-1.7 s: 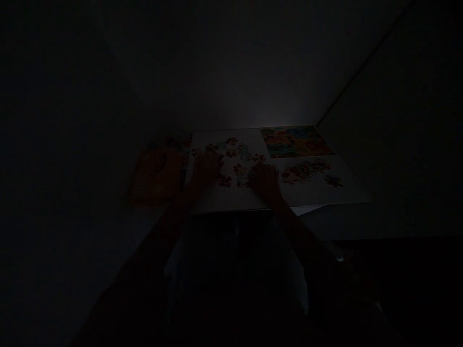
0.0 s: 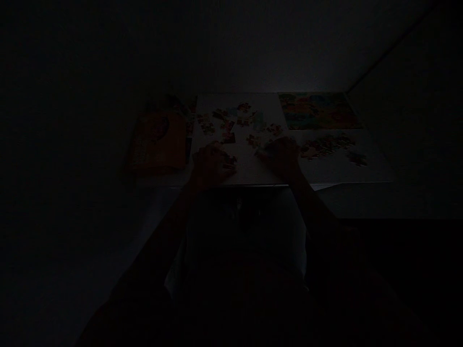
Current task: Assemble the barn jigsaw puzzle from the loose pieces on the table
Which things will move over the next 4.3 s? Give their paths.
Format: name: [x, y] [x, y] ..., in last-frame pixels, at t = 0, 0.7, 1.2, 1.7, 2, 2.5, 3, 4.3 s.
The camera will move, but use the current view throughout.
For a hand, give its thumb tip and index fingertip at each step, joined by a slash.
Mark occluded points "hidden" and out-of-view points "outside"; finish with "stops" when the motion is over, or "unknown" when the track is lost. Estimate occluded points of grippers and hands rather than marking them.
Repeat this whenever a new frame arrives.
red roof and sky puzzle piece: [261, 154] [257, 158] [252, 161] [255, 163] [255, 163] [255, 163] [255, 163] [227, 157]
left hand: [233, 170]/[224, 154] [229, 165]/[223, 153] [234, 150]/[231, 136] [258, 146]/[260, 136] [265, 154]/[267, 143] [260, 149]/[262, 138] [249, 165]/[253, 154] [224, 161]/[219, 152]
right hand: [260, 153]/[267, 148] [258, 162]/[264, 155] [258, 168]/[254, 162] [273, 160]/[277, 144] [269, 162]/[275, 146] [266, 161]/[270, 145] [264, 163]/[270, 144] [247, 135]/[252, 127]

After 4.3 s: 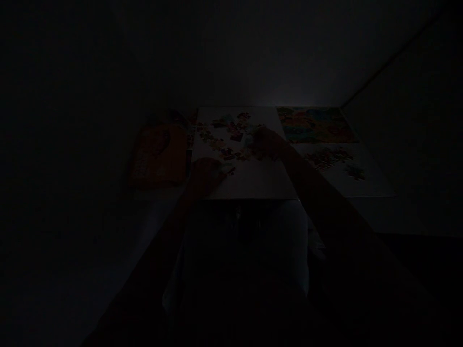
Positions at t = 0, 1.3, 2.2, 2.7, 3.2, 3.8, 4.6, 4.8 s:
left hand: [224, 174]/[220, 164] [233, 173]/[239, 162] [225, 172]/[220, 162] [225, 173]/[221, 164] [222, 172]/[221, 164] [224, 174]/[229, 167] [226, 176]/[235, 169] [226, 176]/[234, 169]
right hand: [247, 148]/[252, 139] [261, 170]/[259, 159] [262, 143]/[270, 142] [258, 149]/[266, 144] [242, 172]/[238, 170] [244, 175]/[236, 170] [269, 179]/[267, 166] [265, 177]/[268, 167]

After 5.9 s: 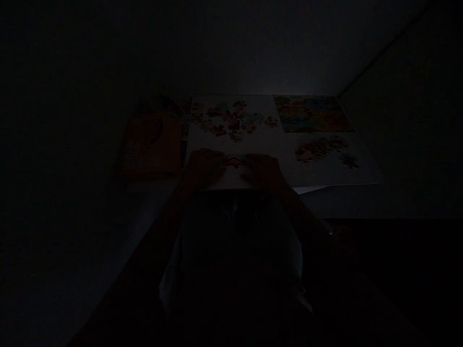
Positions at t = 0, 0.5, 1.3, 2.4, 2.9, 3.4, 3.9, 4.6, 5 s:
red roof and sky puzzle piece: [226, 161] [231, 159] [225, 146] stops
red roof peak puzzle piece: [235, 162] [239, 160] [234, 146] stops
pale blue corner puzzle piece: [245, 159] [249, 159] [257, 154] [274, 140] stops
pale green sky puzzle piece: [258, 119] [258, 119] [258, 119] [258, 120] [268, 110] [247, 153] [242, 155] [241, 154] [239, 150]
left hand: [222, 168]/[227, 158] [223, 168]/[232, 160] [224, 171]/[231, 160] [226, 172]/[227, 154] [226, 173]/[229, 157] [225, 172]/[227, 157] [225, 172]/[227, 157] [224, 169]/[219, 146] [223, 168]/[214, 141]
right hand: [243, 174]/[239, 160] [251, 169]/[253, 152] [257, 158]/[262, 149] [252, 127]/[259, 122] [261, 114]/[263, 108] [250, 152]/[244, 147] [243, 166]/[238, 159] [240, 169]/[235, 156] [237, 166]/[233, 151]

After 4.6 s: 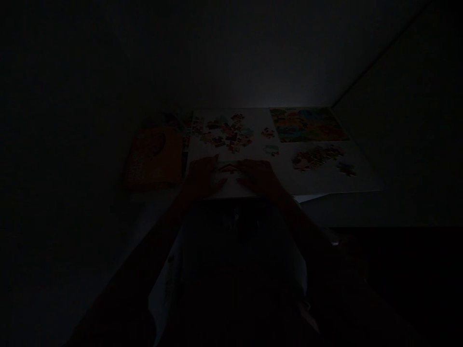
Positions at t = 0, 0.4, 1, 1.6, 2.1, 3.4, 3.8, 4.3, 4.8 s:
pale green sky puzzle piece: [247, 133] [247, 133] [247, 133] [247, 133] [247, 133] [247, 138] [254, 155] [246, 160] [246, 160]
right hand: [239, 178]/[234, 166] [236, 176]/[232, 161] [264, 159]/[265, 150] [264, 164]/[268, 153] [264, 164]/[267, 153] [251, 141]/[252, 134] [256, 159]/[251, 154] [255, 163]/[247, 162] [252, 165]/[246, 159]

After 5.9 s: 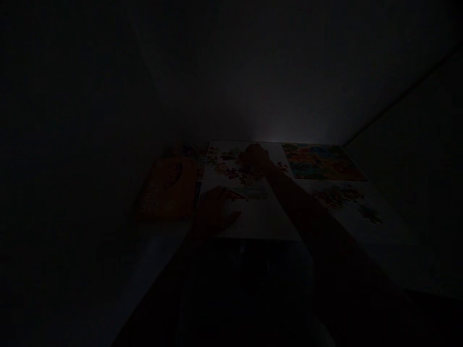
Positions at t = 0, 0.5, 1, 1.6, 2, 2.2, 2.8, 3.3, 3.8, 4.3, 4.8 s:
blue-green sky puzzle piece: [229, 155] [229, 155] [227, 156] [254, 153] [275, 192] stops

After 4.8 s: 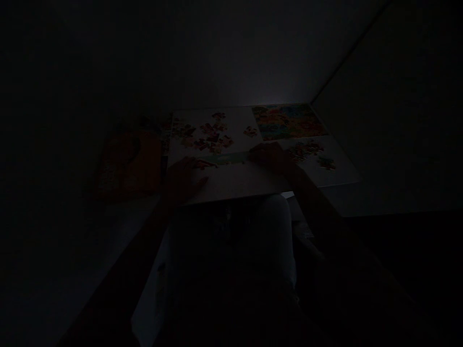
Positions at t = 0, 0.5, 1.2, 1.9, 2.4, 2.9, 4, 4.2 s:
dark red barn puzzle piece: hidden [213, 136] [213, 136] [213, 136] [213, 136] [213, 136] [203, 136] [210, 144]
right hand: [252, 157]/[247, 159] [238, 178]/[237, 164] [244, 176]/[244, 162] [232, 167]/[232, 156] [225, 173]/[226, 160] [222, 167]/[222, 155] [196, 137]/[202, 132] [209, 149]/[219, 138]

